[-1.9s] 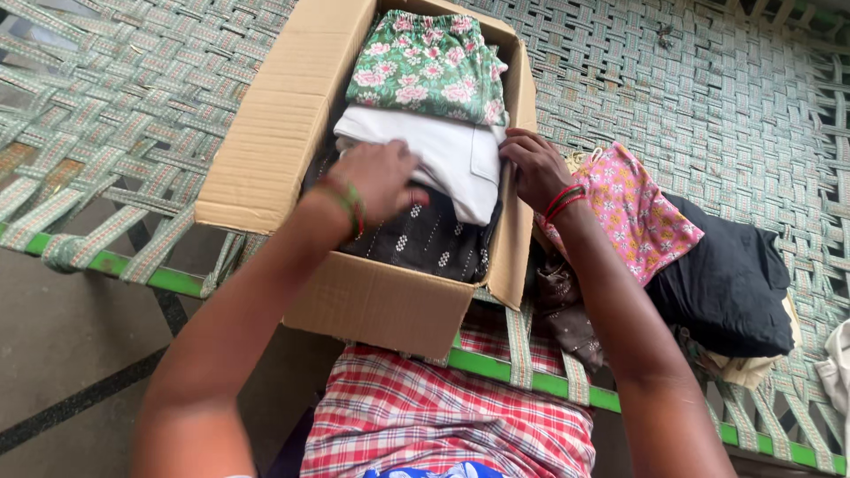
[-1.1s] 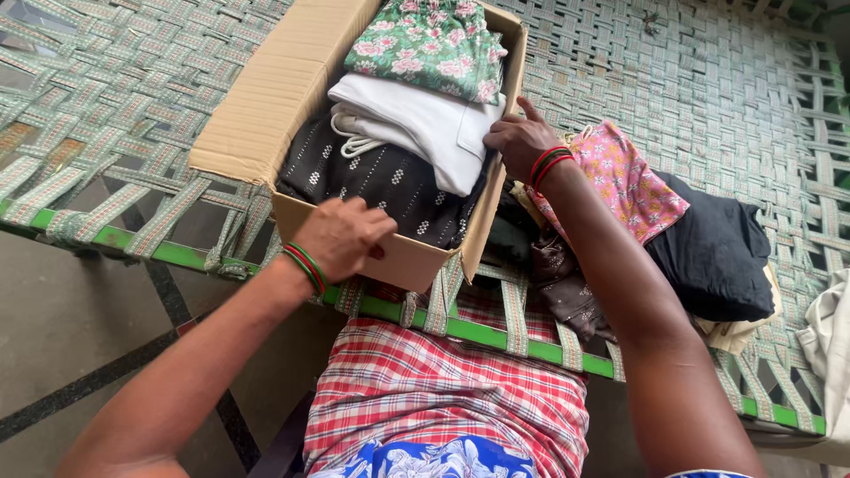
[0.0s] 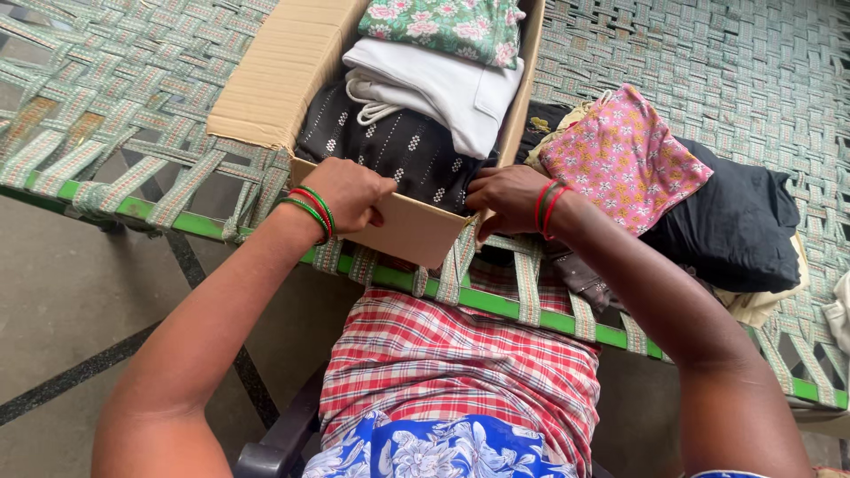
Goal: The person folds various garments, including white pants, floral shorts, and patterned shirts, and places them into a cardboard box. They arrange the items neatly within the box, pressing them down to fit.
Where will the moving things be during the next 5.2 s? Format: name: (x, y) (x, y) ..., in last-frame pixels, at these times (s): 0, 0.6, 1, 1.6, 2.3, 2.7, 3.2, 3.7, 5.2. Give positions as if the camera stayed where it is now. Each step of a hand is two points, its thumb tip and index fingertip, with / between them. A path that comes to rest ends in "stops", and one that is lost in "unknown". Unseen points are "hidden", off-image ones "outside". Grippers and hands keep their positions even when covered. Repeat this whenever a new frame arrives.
cardboard box: (412, 117) (403, 114) (402, 105) (408, 126) (393, 126) (419, 116) (448, 107) (430, 111) (427, 68)
green floral shorts: (445, 27) (445, 27) (445, 27) (445, 27) (445, 27) (497, 17) (515, 31) stops
left hand: (379, 220)/(377, 197) (347, 212)/(352, 190) (350, 205)/(361, 176) (377, 167)/(368, 157) (445, 76)/(435, 60) (465, 63)/(474, 56) (427, 64)/(433, 18) (309, 111)/(262, 67) (289, 98)/(274, 92)
right hand: (481, 239)/(484, 211) (446, 242)/(460, 221) (452, 238)/(470, 216) (460, 263)/(455, 235) (540, 113)/(512, 105) (554, 138)/(549, 127) (538, 185)/(549, 156) (537, 161)/(555, 132) (455, 148)/(489, 133)

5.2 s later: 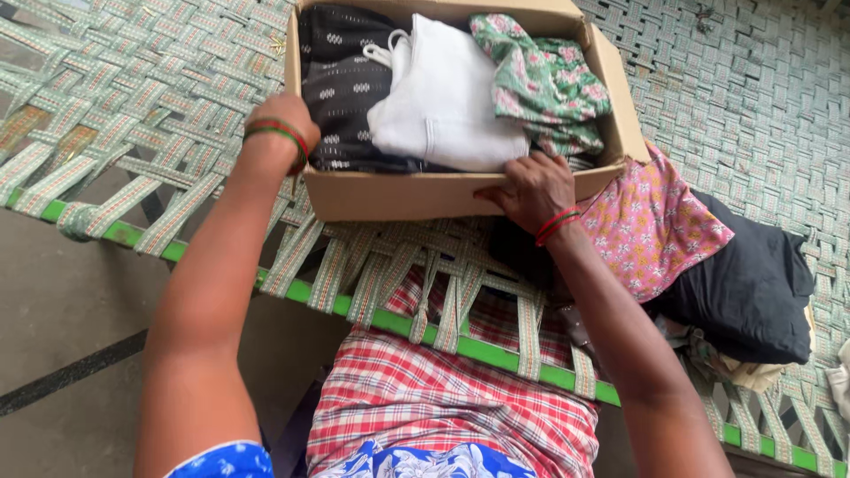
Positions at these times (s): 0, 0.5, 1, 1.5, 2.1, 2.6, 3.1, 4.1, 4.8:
cardboard box: (452, 109) (433, 137) (406, 166) (406, 168) (400, 158) stops
green floral shorts: (542, 80) (542, 80) (542, 80) (542, 80) (495, 140) (490, 137) (507, 121) (513, 129) (512, 133)
left hand: (307, 128)/(292, 119) (271, 105)/(256, 69) (238, 131)/(221, 101) (229, 147)/(209, 124) (476, 90)/(456, 64) (468, 111)/(497, 86) (486, 101)/(501, 52) (479, 118)/(479, 85) (484, 124)/(479, 84)
right hand: (476, 196)/(512, 185) (404, 229)/(440, 224) (415, 222)/(447, 238) (459, 265)/(472, 248) (488, 212)/(495, 205) (491, 209)/(522, 160) (486, 196)/(548, 131) (541, 198)/(516, 171) (561, 152)/(609, 116)

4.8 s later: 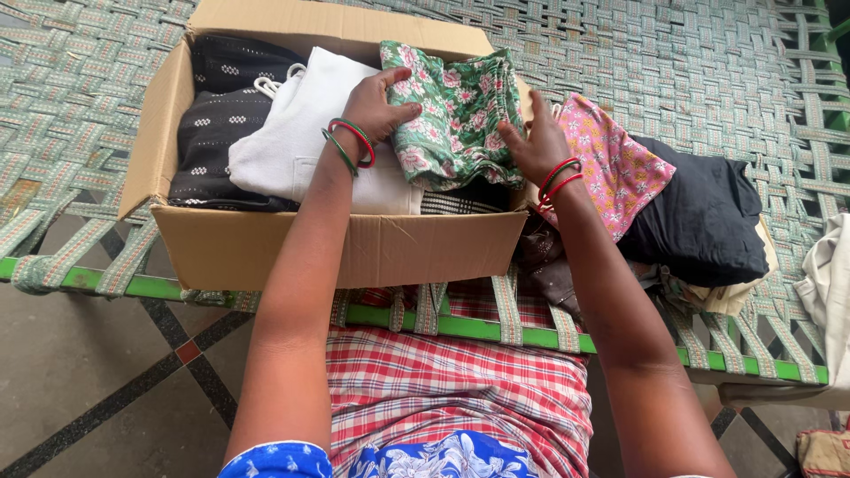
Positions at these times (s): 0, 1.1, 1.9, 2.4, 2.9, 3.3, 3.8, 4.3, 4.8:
green floral shorts: (452, 117) (463, 104) (470, 112) (471, 109) (472, 119) (462, 103) (470, 116) (463, 128) (461, 133)
left hand: (419, 111)/(409, 74) (403, 65)/(422, 35) (464, 157)/(466, 120) (467, 135)/(439, 118) (470, 156)/(442, 128) (467, 173)/(467, 113) (463, 170)/(468, 116) (461, 207)/(475, 148) (458, 208)/(478, 171)
right hand: (498, 126)/(537, 84) (474, 101)/(487, 66) (494, 146)/(506, 109) (492, 135)/(498, 102) (489, 153)/(498, 124) (467, 152)/(473, 103) (463, 146)/(480, 120) (439, 101)/(472, 82) (439, 104)/(470, 86)

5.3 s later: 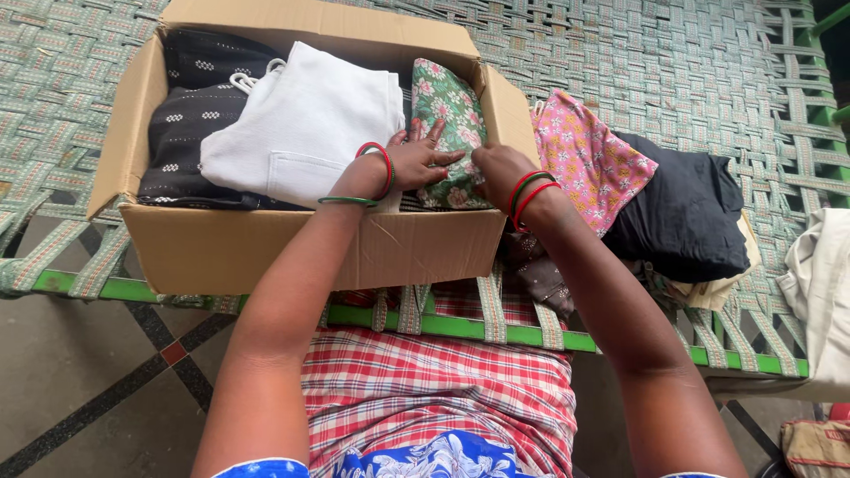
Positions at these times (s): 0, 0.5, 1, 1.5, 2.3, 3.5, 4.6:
white drawstring pants: (312, 130) (312, 130) (312, 130) (312, 130) (323, 127) (351, 131) (356, 132)
left hand: (447, 180)/(464, 157) (431, 185)/(465, 140) (446, 206)/(455, 146) (427, 203)/(442, 171) (357, 200)/(380, 143) (408, 184)/(412, 179) (345, 189)/(346, 143)
right hand: (485, 183)/(481, 166) (476, 186)/(467, 176) (433, 120)/(424, 99) (415, 128)/(412, 103) (411, 150)/(418, 106) (418, 158)/(413, 145) (408, 216)/(398, 204)

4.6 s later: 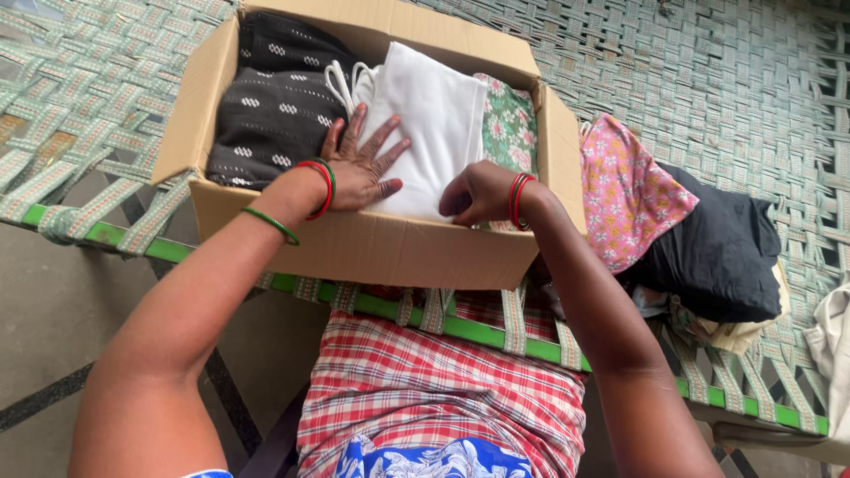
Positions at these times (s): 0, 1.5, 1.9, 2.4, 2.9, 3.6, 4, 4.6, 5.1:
white drawstring pants: (418, 133) (402, 143) (409, 144) (408, 141) (402, 141) (414, 147) (430, 141) stops
left hand: (400, 186)/(405, 142) (422, 110)/(374, 63) (404, 84)/(387, 70) (383, 72)/(383, 68) (378, 78)/(369, 56) (443, 99)/(433, 73) (457, 129)/(438, 78) (457, 206)/(468, 126) (455, 219)/(472, 128)
right hand: (458, 221)/(449, 208) (412, 111)/(449, 80) (412, 109)/(450, 79) (413, 108)/(449, 80) (414, 109)/(445, 80) (434, 113)/(444, 80) (462, 108)/(498, 90) (468, 120)/(490, 92) (504, 220)/(489, 144)

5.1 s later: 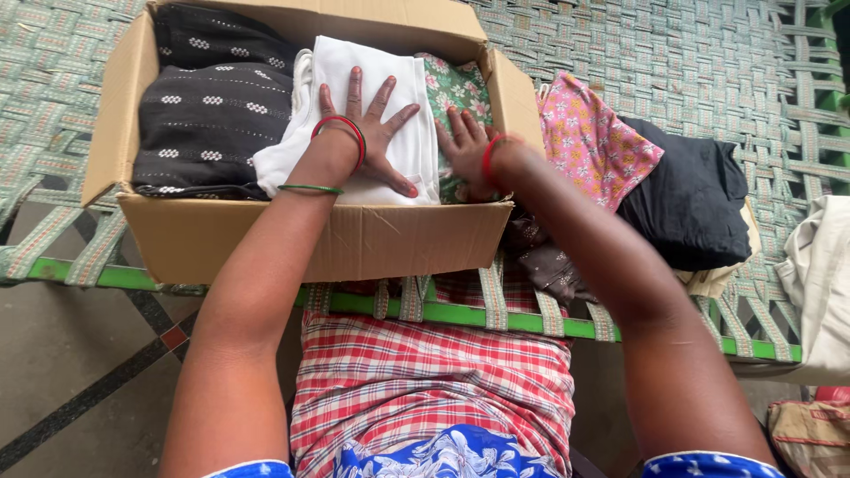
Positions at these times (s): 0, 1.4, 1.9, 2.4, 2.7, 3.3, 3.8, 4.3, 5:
pink floral garment: (595, 143) (595, 143) (583, 147) (594, 139) (597, 144) (664, 133) (487, 96) (438, 113) (409, 111)
left hand: (409, 204)/(416, 105) (503, 176)/(510, 128) (531, 200)/(517, 155) (529, 206)/(521, 169) (560, 210)/(563, 143) (607, 122)/(620, 88) (417, 73)/(426, 76) outside/(332, 25) (357, 94)/(351, 45)
right hand: (464, 198)/(438, 119) (521, 189)/(527, 162) (549, 219)/(572, 179) (617, 182)/(608, 164) (652, 166)/(643, 149) (780, 104)/(780, 90) (575, 110)/(573, 85) (543, 32)/(558, 5) (495, 93)/(498, 56)

